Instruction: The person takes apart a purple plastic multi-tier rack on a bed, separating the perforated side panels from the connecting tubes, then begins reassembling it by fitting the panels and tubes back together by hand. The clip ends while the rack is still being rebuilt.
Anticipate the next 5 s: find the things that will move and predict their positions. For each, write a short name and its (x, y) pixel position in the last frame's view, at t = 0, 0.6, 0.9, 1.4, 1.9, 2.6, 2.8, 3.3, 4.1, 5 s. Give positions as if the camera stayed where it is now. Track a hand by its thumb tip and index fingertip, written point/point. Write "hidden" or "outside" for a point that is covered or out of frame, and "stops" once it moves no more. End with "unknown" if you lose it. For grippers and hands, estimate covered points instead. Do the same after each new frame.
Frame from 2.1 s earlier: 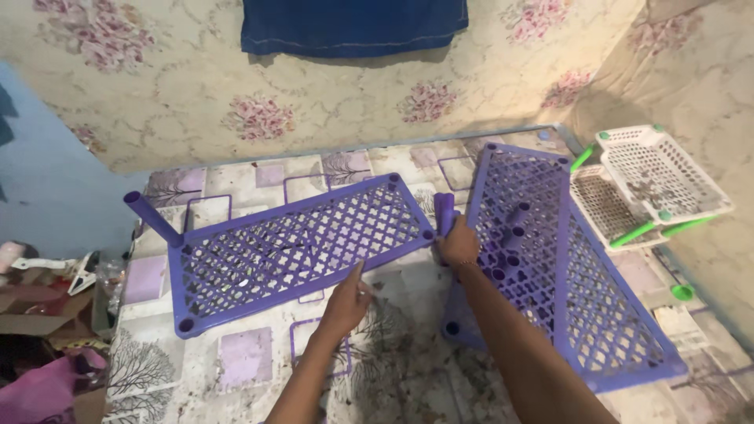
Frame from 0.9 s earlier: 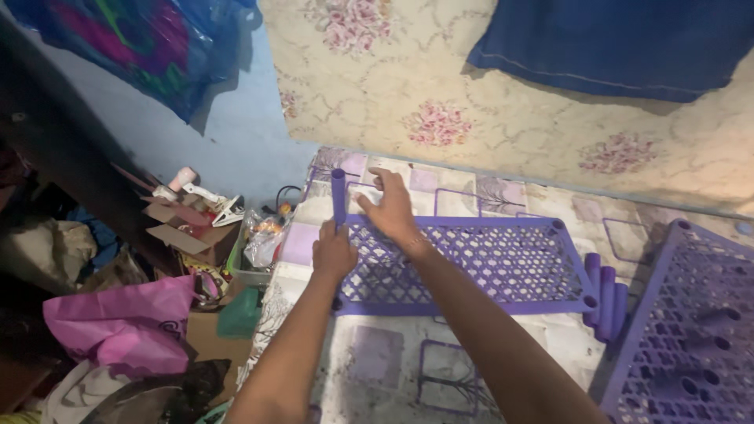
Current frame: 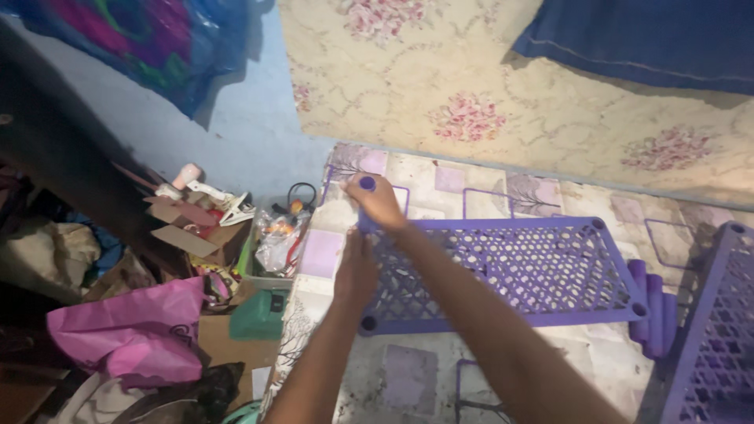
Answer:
purple perforated rack panel: (501, 273) (497, 275) (494, 276) (486, 275) (475, 269) (475, 269) (475, 269) (486, 264) (484, 264) (489, 272)
purple plastic tube: (366, 206) (371, 200) (359, 195) (479, 227) (578, 302) (714, 332) (704, 318) (693, 323) stops
left hand: (381, 264)/(363, 233) (376, 253)/(358, 228) (373, 263)/(365, 232) (444, 242)/(421, 215) (561, 284)/(548, 263) (517, 347)/(516, 350) (498, 341)/(486, 355) (477, 310)/(480, 310) (463, 296)/(453, 294) (481, 339)/(478, 298)
right hand: (347, 184)/(357, 193) (351, 178)/(360, 183) (345, 188)/(358, 168) (525, 236)/(515, 229) (630, 373)/(614, 349) (713, 356)/(730, 348) (709, 337)/(709, 329) (630, 336)/(608, 325) (607, 321)/(605, 309) (587, 358)/(594, 321)

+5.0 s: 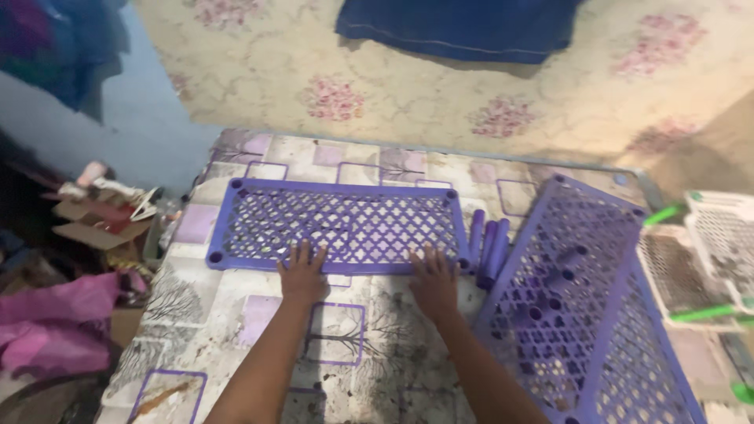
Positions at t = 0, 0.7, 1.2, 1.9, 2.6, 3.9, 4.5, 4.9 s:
purple plastic tube: (496, 251) (496, 251) (500, 246) (472, 229) (491, 247) (480, 251) (473, 256) (470, 255)
left hand: (325, 277)/(323, 244) (396, 308)/(389, 275) (399, 308)/(395, 277) (448, 270)/(426, 226) (438, 279)/(440, 254) unknown
right hand: (412, 284)/(413, 253) (485, 285)/(484, 268) (487, 275)/(491, 262) (536, 217)/(522, 209) (519, 203)/(514, 206) (488, 247)/(483, 229) (474, 249)/(475, 236) (473, 253)/(474, 239)

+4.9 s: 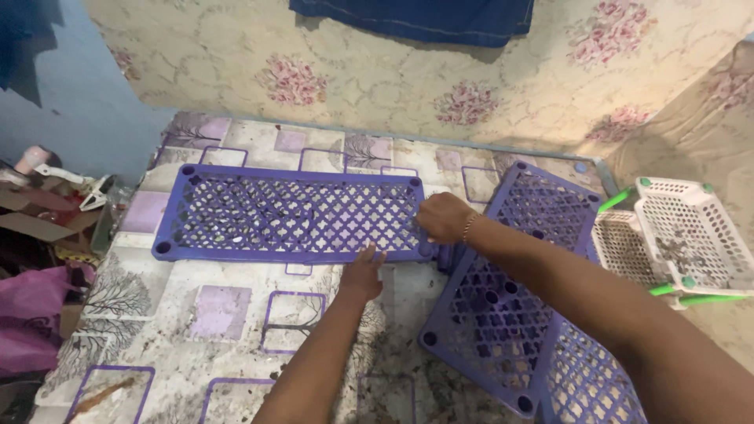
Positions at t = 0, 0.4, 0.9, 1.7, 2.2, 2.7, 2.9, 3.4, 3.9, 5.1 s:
purple plastic tube: (445, 257) (445, 257) (445, 257) (465, 193) (450, 157) (424, 144) (421, 134) (420, 128) (421, 151) (427, 120)
left hand: (383, 284)/(387, 248) (383, 282)/(387, 247) (383, 281)/(386, 246) (382, 280)/(384, 248) (382, 280)/(384, 249) (380, 277)/(384, 248) (380, 277)/(384, 247) (379, 279)/(384, 249) (378, 281)/(383, 249) (414, 162)/(415, 129)
right hand: (431, 238)/(431, 224) (435, 241)/(443, 225) (446, 203)/(447, 214) (452, 208)/(465, 207) (458, 169)/(458, 166) (431, 159)/(435, 145) (422, 153)/(438, 130) (417, 145)/(427, 142) (445, 166)/(429, 161) (426, 152)/(428, 133)

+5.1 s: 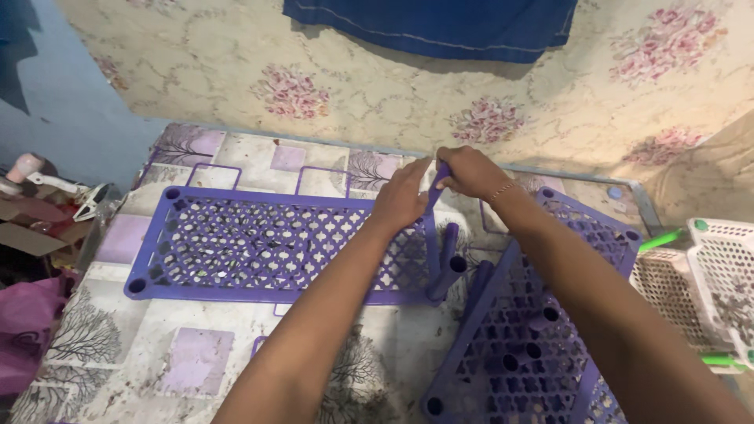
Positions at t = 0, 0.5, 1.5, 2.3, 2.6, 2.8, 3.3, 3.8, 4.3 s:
purple plastic tube: (437, 185) (440, 183) (437, 201) (446, 194) (452, 192) (452, 192) (446, 193) (440, 200) (433, 203)
left hand: (423, 198)/(426, 159) (424, 195)/(441, 157) (419, 233)/(413, 203) (459, 192)/(453, 172) (475, 183)/(465, 159) (461, 186)/(452, 169) (457, 186)/(457, 162) (419, 269)/(426, 234) (418, 268)/(426, 233)
right hand: (438, 187)/(441, 164) (447, 181)/(443, 162) (441, 195)/(444, 176) (421, 237)/(433, 237) (420, 234)/(434, 235) (432, 219)/(445, 202) (424, 240)/(445, 200) (439, 191)/(455, 178) (443, 189)/(448, 186)

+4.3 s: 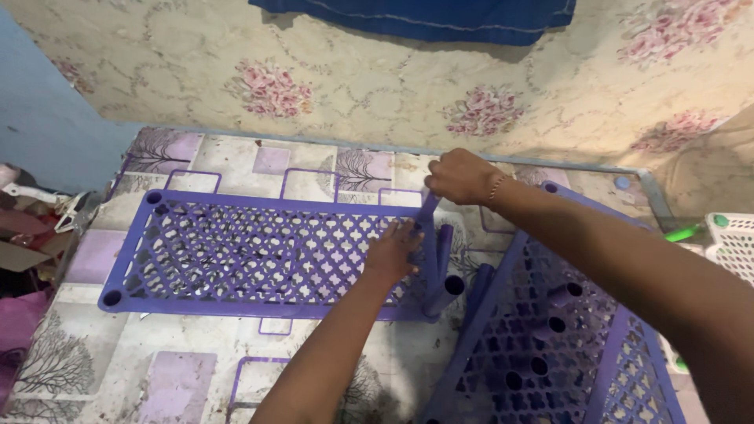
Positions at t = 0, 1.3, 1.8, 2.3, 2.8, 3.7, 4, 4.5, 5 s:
purple plastic tube: (444, 251) (459, 234) (509, 169) (334, 251) (85, 284) outside (2, 301) (43, 304) (64, 288)
left hand: (415, 275)/(422, 236) (370, 271)/(372, 244) (421, 238)/(412, 190) (288, 298)/(274, 261) (84, 319)/(60, 287) (65, 305)/(59, 288) (63, 309)/(41, 287) (74, 313)/(57, 294) (77, 308)/(67, 302)
right hand: (438, 189)/(444, 186) (450, 240)/(463, 241) (511, 180)/(505, 158) (378, 216)/(380, 191) (66, 267)/(86, 245) outside outside (16, 288)/(18, 262) (97, 301)/(128, 269)

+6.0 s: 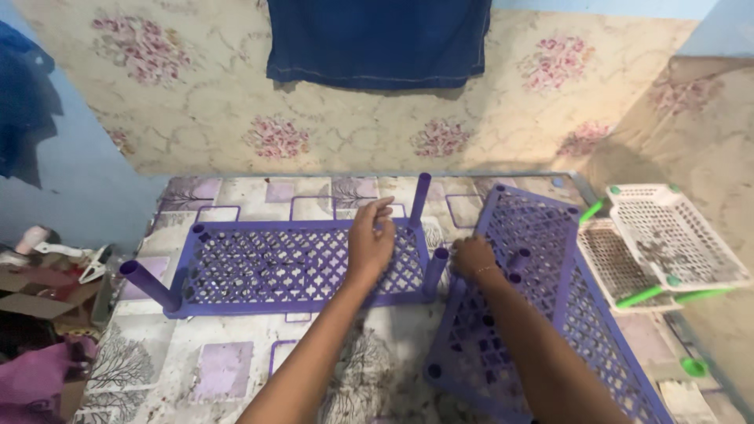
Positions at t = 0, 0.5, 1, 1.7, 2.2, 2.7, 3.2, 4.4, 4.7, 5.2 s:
purple plastic tube: (151, 286) (151, 286) (151, 286) (151, 286) (151, 286) (151, 286) (151, 286) (151, 286) (151, 278) (172, 271)
purple plastic tube: (456, 265) (457, 262) (470, 187) (311, 170) (182, 183) (179, 201) (159, 207) (160, 204) (160, 204) (187, 200)
left hand: (386, 220)/(390, 199) (389, 231)/(392, 214) (389, 229)/(392, 208) (291, 216)/(285, 199) (149, 200)/(148, 185) (195, 239)/(180, 209) (204, 246)/(184, 215) (137, 219)/(156, 216) (143, 275)/(142, 248) (168, 247)/(161, 225)
right hand: (451, 261)/(453, 246) (457, 256)/(449, 249) (496, 160)/(490, 145) (332, 146)/(326, 113) (193, 165)/(193, 147) (187, 187)/(186, 173) (161, 191)/(157, 181) (193, 200)/(186, 166) (384, 253)/(406, 221) (427, 243)/(439, 231)

